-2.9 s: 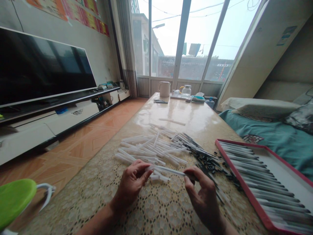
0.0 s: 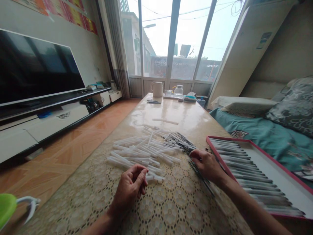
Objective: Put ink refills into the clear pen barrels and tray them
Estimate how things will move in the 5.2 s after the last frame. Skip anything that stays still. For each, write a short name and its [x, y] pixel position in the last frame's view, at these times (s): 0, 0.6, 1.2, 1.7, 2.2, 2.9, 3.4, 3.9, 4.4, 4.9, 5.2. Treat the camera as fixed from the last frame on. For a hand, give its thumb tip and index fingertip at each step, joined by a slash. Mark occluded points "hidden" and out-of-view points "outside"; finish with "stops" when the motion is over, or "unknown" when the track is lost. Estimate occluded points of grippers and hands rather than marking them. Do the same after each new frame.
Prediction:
clear pen barrel: [171, 157] [177, 159] [144, 172] [145, 174] [142, 168] [144, 170] [142, 170] [143, 172] [144, 172] stops
black ink refill: hidden hidden hidden hidden [168, 176] [151, 170] [147, 170] hidden hidden hidden hidden
left hand: [150, 170]/[148, 173] [156, 180]/[157, 178] [148, 170]/[152, 170] [148, 171]/[149, 173] [141, 166]/[143, 167] [146, 171]/[149, 170] [146, 170]/[149, 168] [148, 170]/[151, 169] [149, 171]/[153, 170] stops
right hand: [194, 157]/[191, 157] [187, 164]/[186, 167] [195, 168]/[194, 168] [197, 171]/[194, 170] [177, 183]/[176, 186] [189, 162]/[186, 167] [194, 160]/[192, 160] [163, 175]/[166, 176] [162, 174]/[165, 178] [165, 175]/[166, 184] [165, 176]/[166, 182]

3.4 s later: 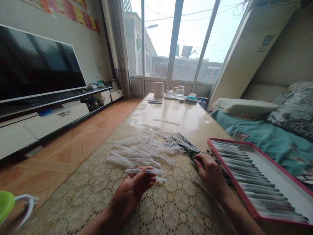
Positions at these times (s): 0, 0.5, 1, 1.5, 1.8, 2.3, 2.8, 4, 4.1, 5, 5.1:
clear pen barrel: [144, 171] [145, 172] [146, 173] [147, 174] [148, 174] [148, 175] [148, 175] [164, 165] [170, 161] [167, 171] [167, 171]
left hand: [147, 171]/[150, 169] [150, 171]/[153, 170] [150, 172]/[154, 171] [151, 172]/[155, 173] [152, 173]/[155, 173] [152, 173]/[156, 174] [152, 173]/[156, 173] [153, 178]/[153, 174] [150, 179]/[153, 176] [141, 164]/[141, 159] [139, 163]/[139, 160]
right hand: [195, 161]/[194, 161] [165, 176]/[168, 177] [164, 175]/[166, 179] [167, 176]/[167, 186] [167, 177]/[168, 184] [168, 176]/[169, 189] [167, 178]/[167, 184] [172, 174]/[169, 176] [176, 170]/[173, 172] [180, 176]/[176, 177] [180, 176]/[176, 177]

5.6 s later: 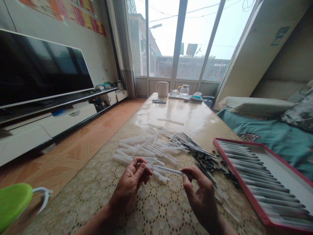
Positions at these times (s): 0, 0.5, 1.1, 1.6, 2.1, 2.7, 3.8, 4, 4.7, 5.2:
clear pen barrel: [169, 170] [167, 171] [164, 179] [165, 188] [206, 154] [238, 152] hidden hidden hidden hidden
clear pen barrel: hidden hidden hidden hidden hidden hidden [162, 171] [154, 175] [148, 169] [148, 171]
black ink refill: hidden hidden hidden hidden hidden hidden hidden hidden [187, 176] [170, 181]
left hand: [147, 164]/[145, 163] [149, 166]/[148, 166] [157, 175]/[155, 176] [156, 185]/[156, 185] [150, 169]/[150, 159] [147, 163]/[145, 159] [159, 177]/[161, 169] [154, 173]/[157, 173] [146, 167]/[147, 167] [150, 169]/[151, 170]
right hand: [184, 176]/[181, 177] [183, 175]/[179, 176] [173, 185]/[171, 188] [169, 190]/[171, 204] [208, 161]/[204, 165] [245, 156]/[239, 155] [178, 181]/[180, 186] [181, 182]/[182, 185] [193, 183]/[192, 187] [177, 183]/[179, 189]

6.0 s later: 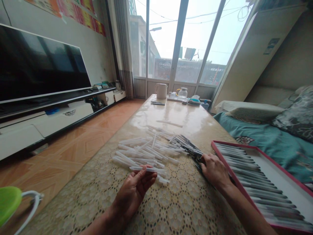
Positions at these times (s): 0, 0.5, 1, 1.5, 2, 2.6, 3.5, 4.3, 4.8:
clear pen barrel: [147, 169] [150, 171] [151, 173] [153, 175] [153, 174] [154, 174] [154, 174] [173, 163] [175, 166]
left hand: [147, 170]/[148, 168] [151, 170]/[152, 169] [154, 172]/[154, 171] [155, 173]/[155, 173] [155, 172]/[155, 172] [155, 172]/[156, 172] [155, 174]/[157, 174] [161, 193]/[173, 182] [160, 189]/[167, 187]
right hand: [204, 163]/[202, 163] [170, 176]/[171, 177] [169, 177]/[170, 179] [173, 177]/[172, 193] [173, 178]/[172, 190] [172, 179]/[172, 191] [172, 180]/[172, 190] [182, 172]/[179, 175] [185, 173]/[183, 175]

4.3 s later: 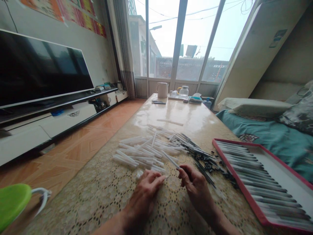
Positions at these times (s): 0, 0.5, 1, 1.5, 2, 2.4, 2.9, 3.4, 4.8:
clear pen barrel: [172, 161] [173, 164] [165, 173] [164, 176] [162, 183] [163, 180] [241, 148] [229, 147] hidden
clear pen cap: hidden [159, 184] [149, 171] [149, 173] hidden hidden hidden hidden hidden
left hand: [159, 190]/[171, 180] [159, 187]/[165, 185] [149, 166]/[151, 170] [153, 170]/[153, 173] [155, 176]/[156, 180] [154, 174]/[156, 172] [143, 162]/[143, 157] [139, 159]/[139, 157] [150, 168]/[154, 168]
right hand: [180, 169]/[177, 172] [183, 171]/[181, 173] [181, 179]/[178, 181] [175, 182]/[174, 185] [171, 186]/[173, 195] [170, 184]/[173, 197] [246, 152]/[243, 149] [230, 150]/[227, 149] [204, 170]/[202, 166]

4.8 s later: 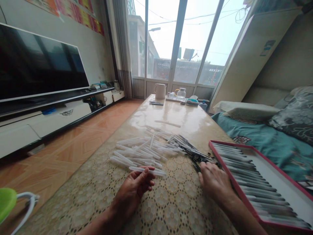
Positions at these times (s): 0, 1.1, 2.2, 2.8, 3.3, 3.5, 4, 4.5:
black ink refill: hidden [188, 185] [169, 176] [148, 168] [147, 170] [148, 171] hidden hidden
small black pen tip: hidden hidden hidden hidden hidden [179, 168] [170, 176] [168, 175]
left hand: [149, 170]/[153, 169] [147, 167]/[149, 168] [143, 167]/[147, 167] [143, 168]/[146, 166] [148, 169]/[149, 170] [149, 169]/[150, 169] [151, 170]/[151, 170] [151, 170]/[152, 170]
right hand: [202, 171]/[200, 167] [198, 191]/[193, 190] [179, 182]/[179, 185] [198, 161]/[197, 161] [195, 159]/[194, 160] [180, 166]/[180, 170] [168, 178]/[169, 178] [167, 178]/[168, 179]

